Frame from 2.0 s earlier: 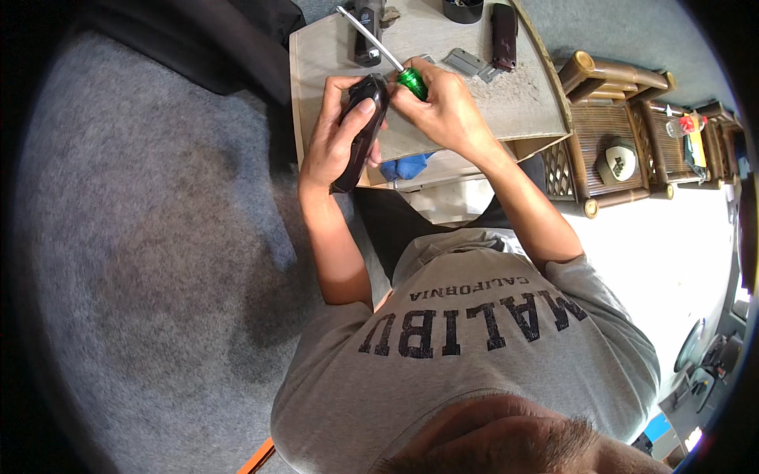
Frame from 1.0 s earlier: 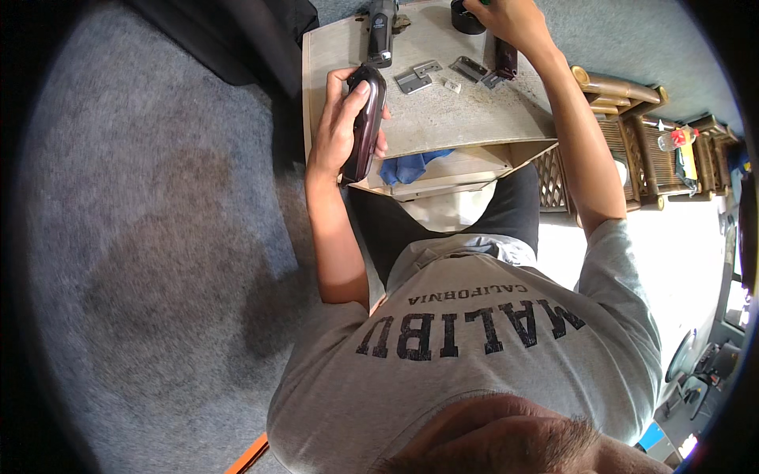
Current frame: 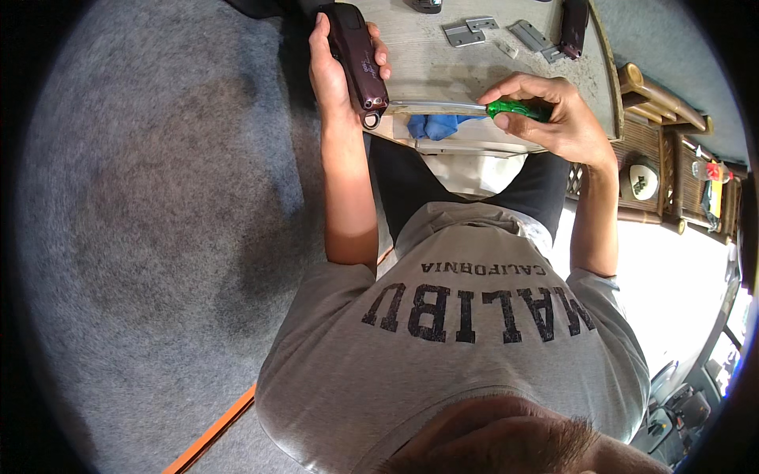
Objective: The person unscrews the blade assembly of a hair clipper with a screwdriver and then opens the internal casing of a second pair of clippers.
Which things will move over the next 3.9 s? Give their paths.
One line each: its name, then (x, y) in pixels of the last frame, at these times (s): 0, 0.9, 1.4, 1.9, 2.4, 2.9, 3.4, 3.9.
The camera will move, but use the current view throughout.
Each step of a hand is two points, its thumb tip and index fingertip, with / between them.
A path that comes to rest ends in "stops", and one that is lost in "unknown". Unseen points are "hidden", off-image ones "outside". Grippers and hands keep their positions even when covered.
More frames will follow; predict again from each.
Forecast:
black hair clipper body: (358, 64) (372, 62) (386, 66) (387, 66) (389, 68) (377, 62) (380, 63) (388, 63)
green-handled screwdriver: (490, 109) (441, 60) (414, 48) (423, 42) (433, 37) (447, 34) (537, 15) (503, 0)
maroon clipper casing cover: (362, 65) (378, 62) (392, 61) (401, 59) (413, 57) (420, 47) (523, 31) (496, 17)
left hand: (315, 21)/(361, 24) (336, 16)/(371, 22) (361, 16)/(374, 17) (376, 18)/(375, 15) (374, 17)/(381, 17) (344, 17)/(374, 26) (365, 18)/(374, 22) (375, 20)/(393, 21)
right hand: (499, 123)/(485, 105) (403, 88)/(437, 79) (392, 80)/(421, 67) (399, 76)/(425, 64) (406, 64)/(427, 61) (412, 60)/(435, 60) (514, 31)/(547, 33) (485, 18)/(517, 14)

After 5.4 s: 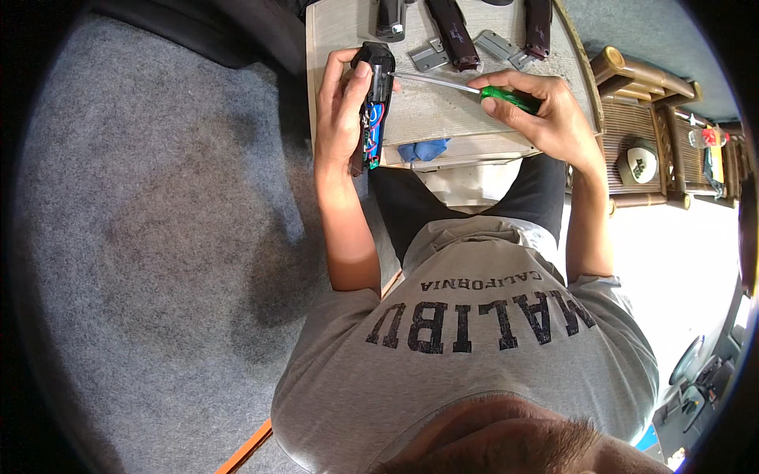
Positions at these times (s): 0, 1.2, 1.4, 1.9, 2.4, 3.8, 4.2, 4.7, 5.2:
green-handled screwdriver: (484, 91) (475, 92) (476, 99) (478, 96) (479, 96) (454, 73) (420, 66) (411, 73) (412, 73)
left hand: (365, 64)/(375, 60) (359, 59)/(372, 63) (359, 59)/(372, 64) (357, 60)/(372, 63) (357, 60)/(372, 64) (338, 57)/(359, 64) (361, 62)/(379, 65) (369, 68)/(383, 66) (375, 69)/(385, 67)
right hand: (489, 107)/(478, 88) (482, 97)/(484, 67) (478, 103)/(478, 70) (481, 101)/(480, 63) (480, 105)/(478, 67) (435, 93)/(447, 72) (402, 82)/(411, 70) (407, 94)/(417, 77) (409, 94)/(422, 77)

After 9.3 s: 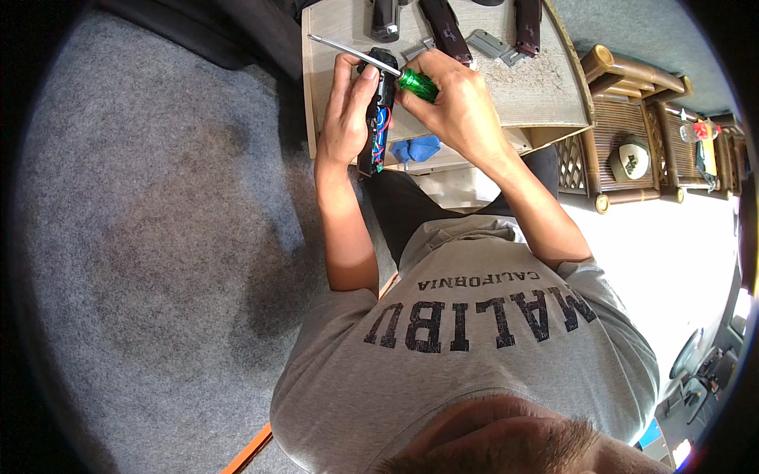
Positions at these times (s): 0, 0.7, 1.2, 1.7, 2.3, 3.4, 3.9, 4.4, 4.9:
black hair clipper body: (378, 111) (378, 111) (378, 112) (378, 112) (378, 111) (379, 108) (377, 108) (361, 105) (360, 103)
green-handled screwdriver: (404, 77) (405, 75) (405, 76) (404, 76) (406, 74) (518, 15) (499, 26) (452, 89) (451, 92)
left hand: (369, 67)/(380, 66) (368, 66)/(379, 66) (368, 68)/(380, 67) (369, 67)/(381, 68) (369, 66)/(381, 66) (367, 65)/(383, 65) (371, 64)/(381, 65) (337, 62)/(358, 62) (337, 60)/(351, 60)
right hand: (404, 93)/(415, 78) (406, 93)/(412, 73) (406, 95)/(414, 78) (406, 93)/(414, 77) (406, 92)/(415, 77) (512, 25)/(519, 9) (485, 41)/(497, 14) (454, 105)/(446, 82) (454, 110)/(444, 91)

